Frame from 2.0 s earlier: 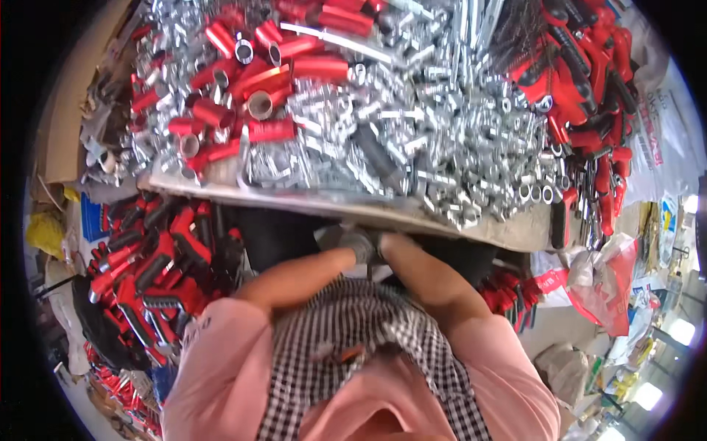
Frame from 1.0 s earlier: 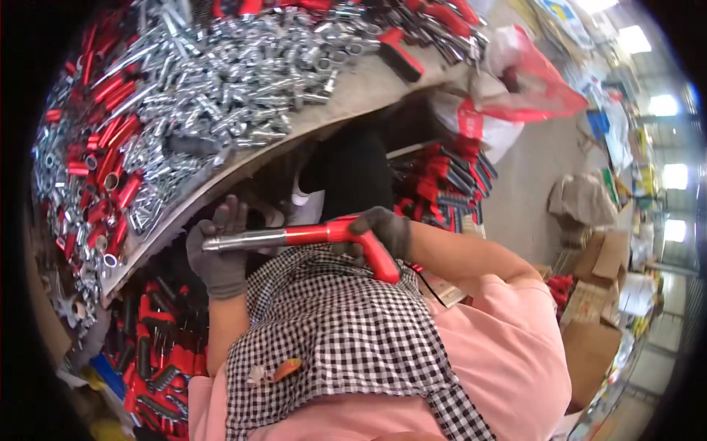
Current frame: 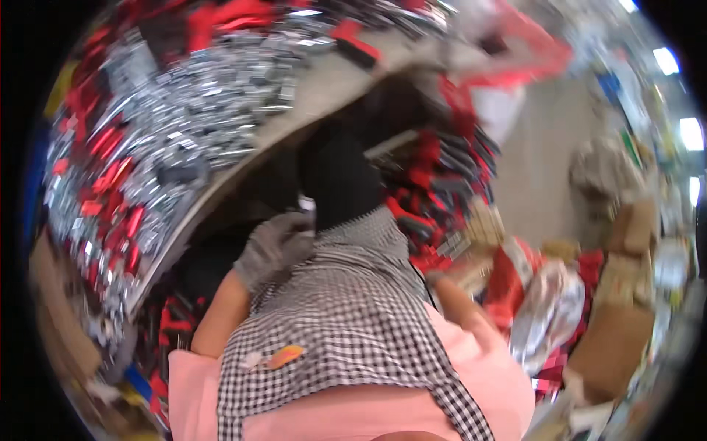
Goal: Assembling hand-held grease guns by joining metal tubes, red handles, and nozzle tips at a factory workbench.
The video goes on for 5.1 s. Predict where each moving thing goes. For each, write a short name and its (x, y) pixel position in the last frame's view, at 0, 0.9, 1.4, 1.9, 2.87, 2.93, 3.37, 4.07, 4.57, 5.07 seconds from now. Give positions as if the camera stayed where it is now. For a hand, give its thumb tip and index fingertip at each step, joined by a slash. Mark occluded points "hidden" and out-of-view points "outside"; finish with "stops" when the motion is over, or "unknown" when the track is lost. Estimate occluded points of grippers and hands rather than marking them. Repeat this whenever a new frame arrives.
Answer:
silver metal plunger rod: hidden hidden hidden (175, 196) (179, 215) (176, 216) (185, 210) (200, 224) (223, 234) (217, 206)
slim silver inner sleeve: hidden hidden hidden hidden hidden hidden hidden (103, 247) (188, 244) (190, 204)
left hand: (314, 240)/(314, 225) (210, 229)/(207, 215) (207, 221)/(207, 208) (157, 204)/(151, 191) (177, 225)/(148, 203) (175, 227)/(145, 202) (97, 213)/(91, 218) (103, 249)/(104, 234) (201, 253)/(201, 234) (185, 214)/(182, 206)
right hand: (432, 257)/(446, 245) (159, 92)/(175, 66) (145, 78)/(171, 64) (200, 207)/(199, 194) (199, 230)/(194, 216) (197, 231)/(192, 215) (198, 235)/(192, 217) (214, 237)/(205, 221) (234, 255)/(198, 190) (224, 222)/(210, 197)

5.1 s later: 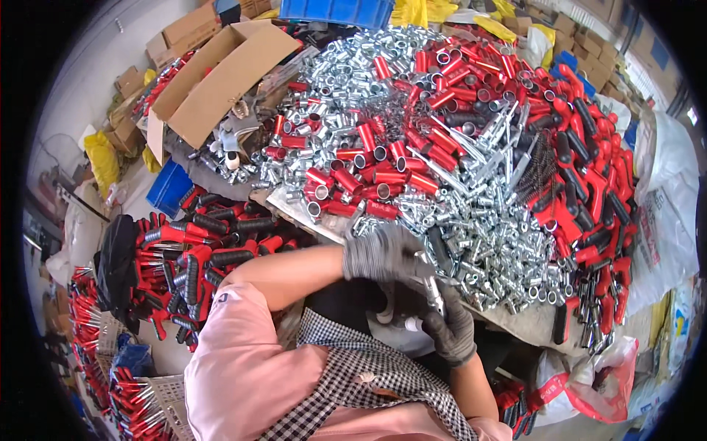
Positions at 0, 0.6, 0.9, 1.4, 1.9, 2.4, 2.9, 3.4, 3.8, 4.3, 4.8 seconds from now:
silver metal plunger rod: (435, 300) (451, 301) (453, 301) (473, 288) (437, 242) (423, 252) (426, 250) (444, 270) (458, 324) (449, 344) (457, 347)
slim silver inner sleeve: (426, 273) (436, 274) (442, 270) (475, 253) (454, 200) (428, 212) (427, 216) (445, 233) (429, 303) (425, 334) (442, 333)
wide wire coil spring: hidden hidden (365, 103) (383, 121) (403, 233) (389, 256) (394, 258) (374, 254) (392, 284) hidden hidden
left hand: (421, 277)/(417, 262) (358, 79)/(357, 95) (360, 80)/(363, 92) (388, 117)/(383, 109) (395, 236)/(402, 225) (391, 260)/(387, 238) (384, 244)/(386, 266) (370, 240)/(368, 232) (383, 294)/(392, 276) (415, 345)/(430, 331) (439, 345)/(451, 334)
right hand: (430, 315)/(436, 286) (447, 312)/(446, 291) (456, 311)/(451, 294) (465, 297)/(453, 289) (447, 231)/(436, 214) (421, 246)/(417, 236) (422, 250)/(422, 237) (447, 263)/(440, 249) (449, 334)/(456, 313) (432, 355)/(448, 314) (439, 353)/(459, 322)

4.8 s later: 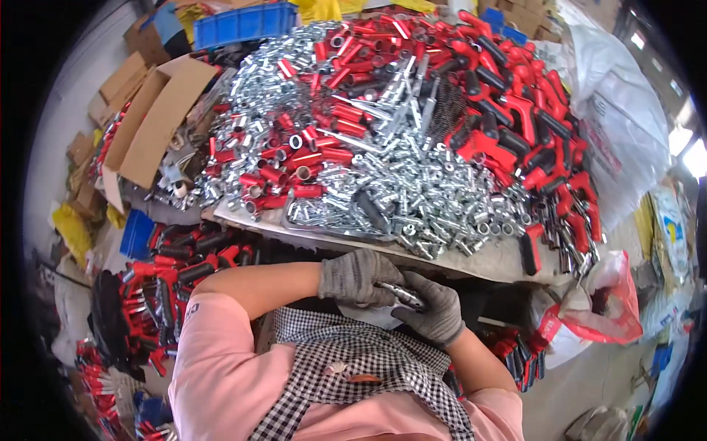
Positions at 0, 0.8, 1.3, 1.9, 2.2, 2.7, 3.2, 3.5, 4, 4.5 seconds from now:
silver metal plunger rod: (413, 301) (402, 297) (394, 295) (414, 294) (455, 299) (483, 319) (485, 320) (476, 309) (417, 295) hidden
slim silver inner sleeve: (392, 290) (379, 287) (370, 285) (388, 276) (434, 278) (467, 301) (469, 299) (464, 287) (386, 276) hidden
polished steel outer tube: hidden hidden hidden hidden hidden hidden (580, 226) (454, 218) (329, 268) (357, 314)
left hand: (391, 302)/(402, 289) (375, 303)/(387, 293) (369, 300)/(376, 289) (379, 295)/(394, 272) (496, 251)/(505, 230) (569, 267)/(569, 267) (584, 215)/(585, 215) (467, 217)/(468, 216) (319, 277)/(332, 253) (348, 303)/(340, 299)
right hand: (398, 312)/(406, 275) (390, 306)/(396, 286) (378, 301)/(384, 283) (398, 302)/(407, 276) (444, 304)/(453, 286) (469, 323)/(483, 307) (473, 327)/(483, 310) (469, 320)/(474, 304) (407, 304)/(413, 285) (359, 337)/(372, 292)

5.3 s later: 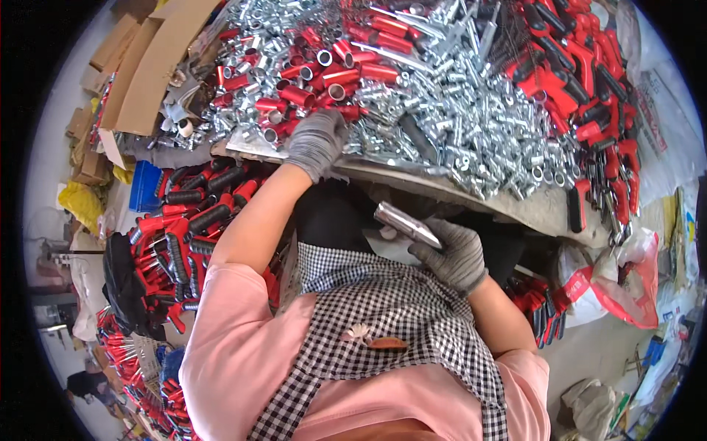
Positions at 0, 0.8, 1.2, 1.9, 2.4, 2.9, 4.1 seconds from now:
polished steel outer tube: (407, 225) (406, 253) (411, 247) (397, 258) (392, 259) (396, 259) (413, 267)
left hand: (342, 128)/(335, 124) (396, 218)/(395, 215) (398, 249)/(398, 244) (394, 277)/(387, 253) (382, 278)/(373, 253) (374, 278)/(361, 260) (374, 270)/(390, 251)
right hand: (413, 250)/(419, 226) (401, 269)/(418, 229) (411, 261)/(421, 229) (409, 271)/(410, 243) (406, 273)/(405, 244) (410, 289)/(410, 248) (430, 276)/(441, 255)

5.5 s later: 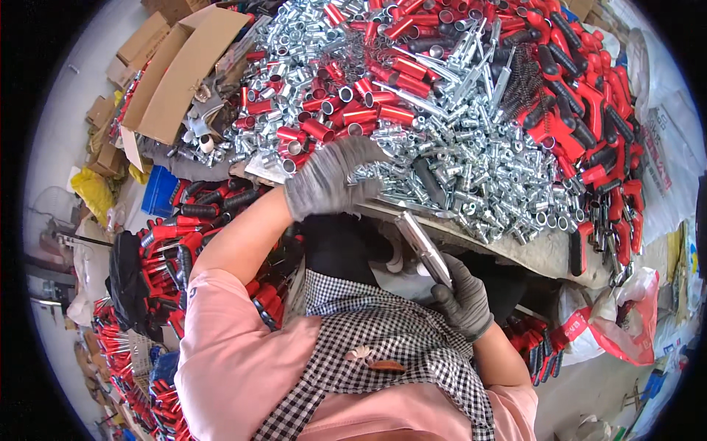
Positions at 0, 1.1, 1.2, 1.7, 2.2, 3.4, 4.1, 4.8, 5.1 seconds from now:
polished steel outer tube: (423, 248) (396, 270) (396, 268) (387, 292) (388, 289) hidden hidden hidden (347, 315)
red metal sleeve: hidden (390, 229) (392, 226) (402, 242) (405, 237) (407, 253) (427, 269) (413, 283) (402, 325)
narrow dark coil spring: hidden hidden hidden hidden hidden (427, 251) (459, 267) (439, 291) hidden
red and black pistol-grip handle: (579, 248) (579, 248) (579, 248) (579, 248) (579, 248) (579, 248) (582, 225) (475, 309) (474, 311)
left hand: (371, 186)/(384, 156) (375, 224)/(397, 201) (379, 221)/(403, 202) (395, 259)/(416, 258) (408, 257)/(417, 258) (410, 277)/(406, 249) (430, 290)/(423, 269) (391, 293)/(397, 270) (380, 338)/(384, 324)
right hand: (428, 290)/(437, 254) (413, 291)/(388, 275) (412, 289)/(384, 277) (548, 137)/(568, 131) (538, 120)/(545, 112) (441, 259)/(435, 242) (571, 233)/(595, 218) (464, 327)/(462, 291) (454, 341)/(431, 337)

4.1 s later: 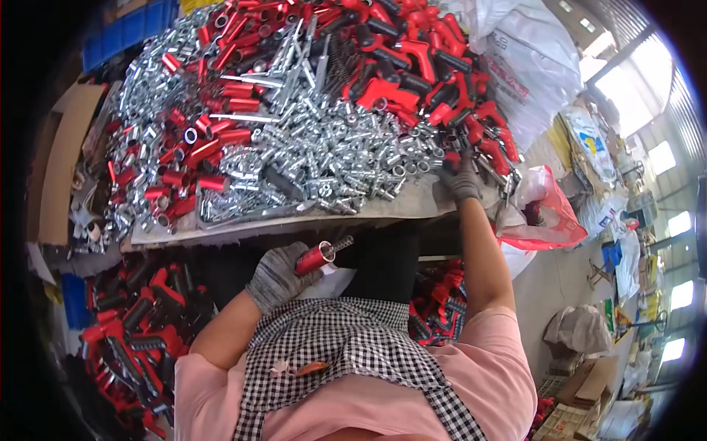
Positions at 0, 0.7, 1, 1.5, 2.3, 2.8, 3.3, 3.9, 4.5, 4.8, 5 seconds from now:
polished steel outer tube: hidden hidden (267, 333) (264, 295) (271, 310) (261, 274) (239, 202) (318, 267) (315, 292) (311, 289) (320, 284)
red metal sleeve: (314, 259) (310, 278) (318, 318) (306, 288) (319, 295) (305, 280) (259, 269) hidden hidden hidden hidden
narrow dark coil spring: (341, 244) (333, 272) hidden hidden hidden hidden hidden hidden hidden hidden hidden
red and black pistol-grip handle: (452, 162) (368, 274) (366, 278) (359, 260) (361, 266) (342, 287) (291, 307) (260, 326) hidden hidden hidden
left hand: (325, 275)/(311, 261) (295, 296)/(291, 273) (308, 340)/(305, 326) (272, 315)/(282, 290) (300, 312)/(295, 298) (284, 279)/(281, 269) (219, 202)/(260, 199) (316, 289)/(322, 282) (322, 308)/(335, 276) (319, 306)/(330, 278) (331, 300)/(338, 272)
right hand: (444, 173)/(463, 151) (372, 292)/(352, 262) (370, 309)/(345, 314) (351, 291)/(326, 286) (351, 294)/(339, 273) (347, 290)/(326, 265) (321, 322)/(297, 276) (414, 189)/(413, 183) (328, 309)/(306, 276) (429, 180)/(445, 158) (444, 167)/(452, 147)

